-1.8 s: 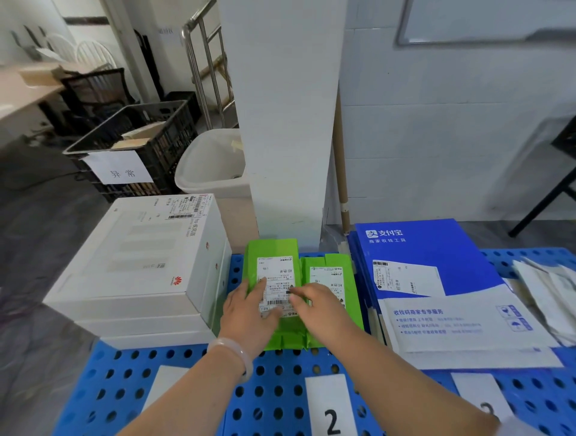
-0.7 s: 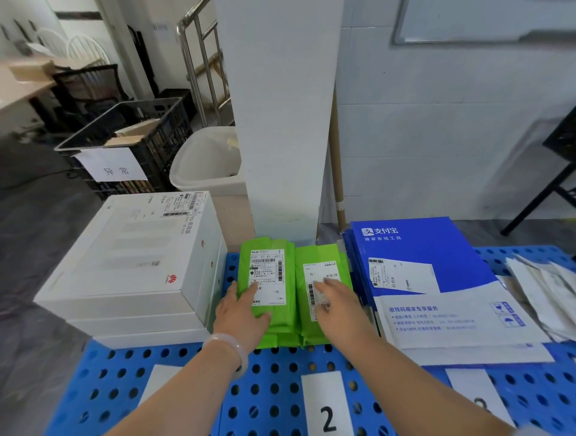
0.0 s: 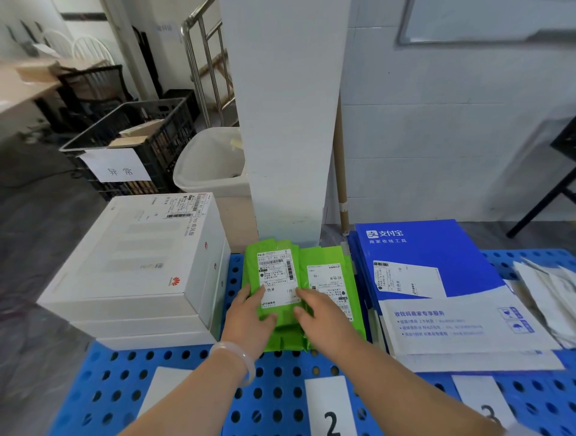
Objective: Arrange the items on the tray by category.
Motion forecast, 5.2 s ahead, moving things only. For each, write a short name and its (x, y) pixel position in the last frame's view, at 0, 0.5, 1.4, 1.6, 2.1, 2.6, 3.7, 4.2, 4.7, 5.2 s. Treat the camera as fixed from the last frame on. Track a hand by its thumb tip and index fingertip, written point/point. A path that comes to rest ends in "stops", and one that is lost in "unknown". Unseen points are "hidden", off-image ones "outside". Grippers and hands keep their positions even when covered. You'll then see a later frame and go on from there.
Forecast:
green parcel with white label: (275, 281) (316, 278) (324, 284) stops
left hand: (274, 312)/(261, 282) (311, 316)/(304, 277) (316, 322)/(306, 281) (351, 317)/(339, 273) (419, 360)/(407, 307) (427, 371)/(407, 314) (416, 347)/(406, 319) (415, 353)/(404, 318) (400, 350)/(401, 318) (407, 345)/(401, 314)
right hand: (295, 304)/(295, 283) (341, 300)/(336, 279) (330, 318)/(339, 280) (351, 329)/(366, 276) (438, 377)/(462, 330) (510, 369)/(528, 321) (532, 347)/(519, 320) (525, 355)/(513, 324) (536, 345)/(530, 324) (539, 348)/(533, 324)

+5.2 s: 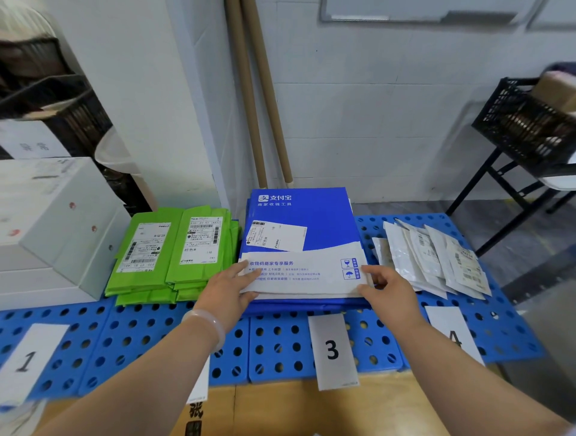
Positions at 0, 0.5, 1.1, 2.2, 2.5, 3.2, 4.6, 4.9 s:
stack of blue and white Alipay envelopes: (301, 242) (302, 243) (303, 244) (298, 244) (299, 244) (297, 231) (323, 174) (356, 172)
left hand: (255, 289)/(258, 265) (241, 291)/(241, 272) (243, 283)/(243, 263) (241, 295)/(234, 275) (239, 294)/(236, 272) (238, 267)/(234, 250) (250, 184)/(259, 192) (259, 259)/(255, 252)
right hand: (362, 285)/(363, 267) (363, 275)/(367, 263) (363, 283)/(369, 270) (362, 284)/(367, 271) (362, 284)/(358, 283) (355, 259)/(355, 258) (370, 202)/(372, 200) (397, 203)/(397, 198)

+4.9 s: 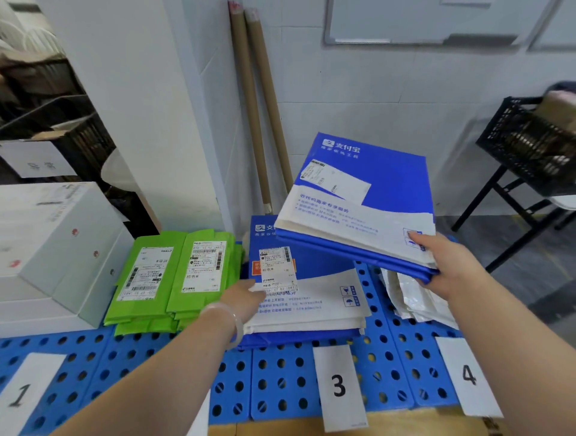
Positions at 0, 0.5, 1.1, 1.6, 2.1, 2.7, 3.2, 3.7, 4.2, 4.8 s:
stack of blue and white Alipay envelopes: (362, 198) (323, 250) (304, 259) (303, 261) (301, 257) (296, 262) stops
left hand: (263, 288)/(258, 280) (254, 289)/(258, 287) (257, 290)/(255, 284) (252, 291)/(252, 283) (252, 282)/(240, 270) (249, 298)/(246, 283) (251, 306)/(235, 281) (256, 294)/(241, 273) (258, 295)/(250, 275) (258, 305)/(235, 281)
right hand: (406, 233)/(406, 227) (368, 274)/(365, 266) (344, 282)/(350, 282) (344, 281)/(347, 281) (346, 275)/(349, 281) (343, 281)/(349, 290) (342, 285)/(352, 295) (345, 273)/(351, 284) (348, 279)/(351, 287) (343, 281)/(350, 287)

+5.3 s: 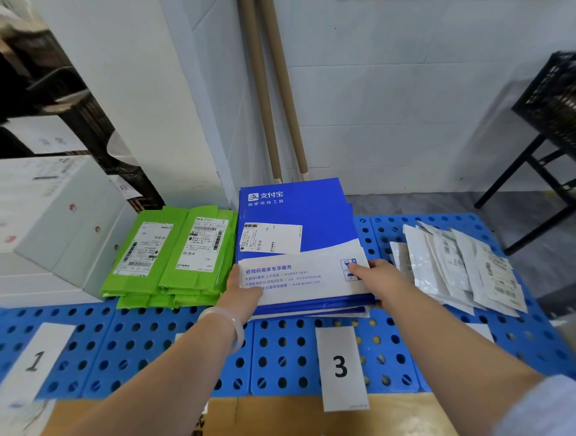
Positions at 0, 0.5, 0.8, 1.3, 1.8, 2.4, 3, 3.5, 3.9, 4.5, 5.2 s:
stack of blue and white Alipay envelopes: (299, 240) (305, 233) (305, 233) (305, 229) (305, 234) (309, 227) (315, 232) stops
left hand: (257, 286)/(235, 261) (259, 271)/(256, 251) (259, 265)/(254, 247) (261, 263)/(245, 244) (257, 271)/(240, 250) (265, 256)/(259, 237) (272, 265)/(253, 254) (273, 264)/(265, 261) (275, 265)/(263, 260) (272, 270)/(264, 268) (274, 262)/(267, 261)
right hand: (349, 262)/(355, 267) (352, 257)/(360, 260) (352, 254)/(359, 259) (355, 245)/(362, 253) (347, 260)/(359, 265) (350, 254)/(353, 258) (353, 263)/(358, 269) (355, 265)/(360, 273) (352, 265)/(357, 283) (353, 269)/(356, 286) (355, 254)/(362, 268)

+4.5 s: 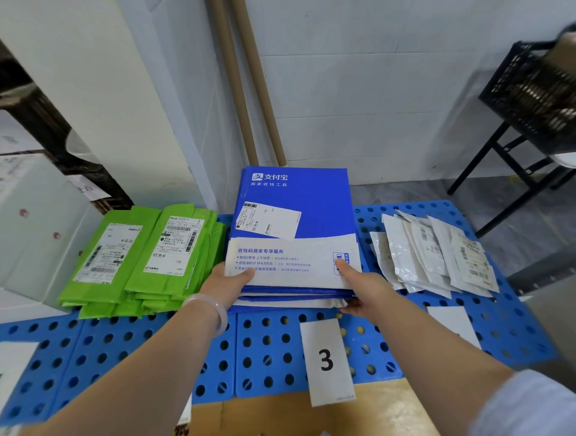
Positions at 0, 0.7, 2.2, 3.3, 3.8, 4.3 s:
stack of blue and white Alipay envelopes: (294, 228) (293, 225) (296, 233) (298, 242) stops
left hand: (253, 267)/(244, 266) (253, 259)/(247, 258) (267, 282)/(262, 278) (388, 282)/(369, 235) (471, 289)/(456, 247) (477, 271)/(449, 246)
right hand: (335, 261)/(338, 278) (336, 246)/(343, 260) (341, 264)/(344, 269) (390, 283)/(417, 242) (465, 292)/(483, 257) (485, 282)/(478, 261)

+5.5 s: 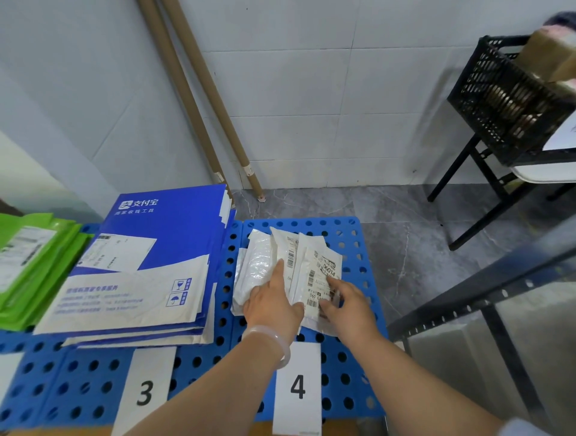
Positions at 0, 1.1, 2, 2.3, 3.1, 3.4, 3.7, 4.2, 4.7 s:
bunch of white mailers, top marked 06014: (317, 285) (360, 288) (374, 275) (380, 274) (376, 274) (342, 245) (350, 249) (343, 246) (330, 235)
white mailer with barcode: hidden (297, 278) (338, 277) (343, 285) (352, 286) hidden hidden hidden hidden
white bubble mailer with red-marked label: (257, 268) (257, 268) (257, 268) (257, 268) (327, 273) (350, 284) (353, 295) (348, 292) (328, 279)
left hand: (299, 297)/(276, 255) (283, 300)/(273, 257) (354, 304)/(346, 274) (317, 295)/(320, 268) (339, 292)/(323, 238) (366, 306)/(347, 275) (340, 311)/(341, 282) (271, 291)/(233, 257) (268, 280)/(231, 248)
right hand: (322, 299)/(328, 276) (355, 300)/(369, 290) (353, 282)/(352, 278) (362, 289)/(368, 285) (352, 292)/(369, 285) (373, 268)/(350, 276) (356, 296)/(362, 282) (356, 291)/(365, 280) (336, 278)/(340, 267)

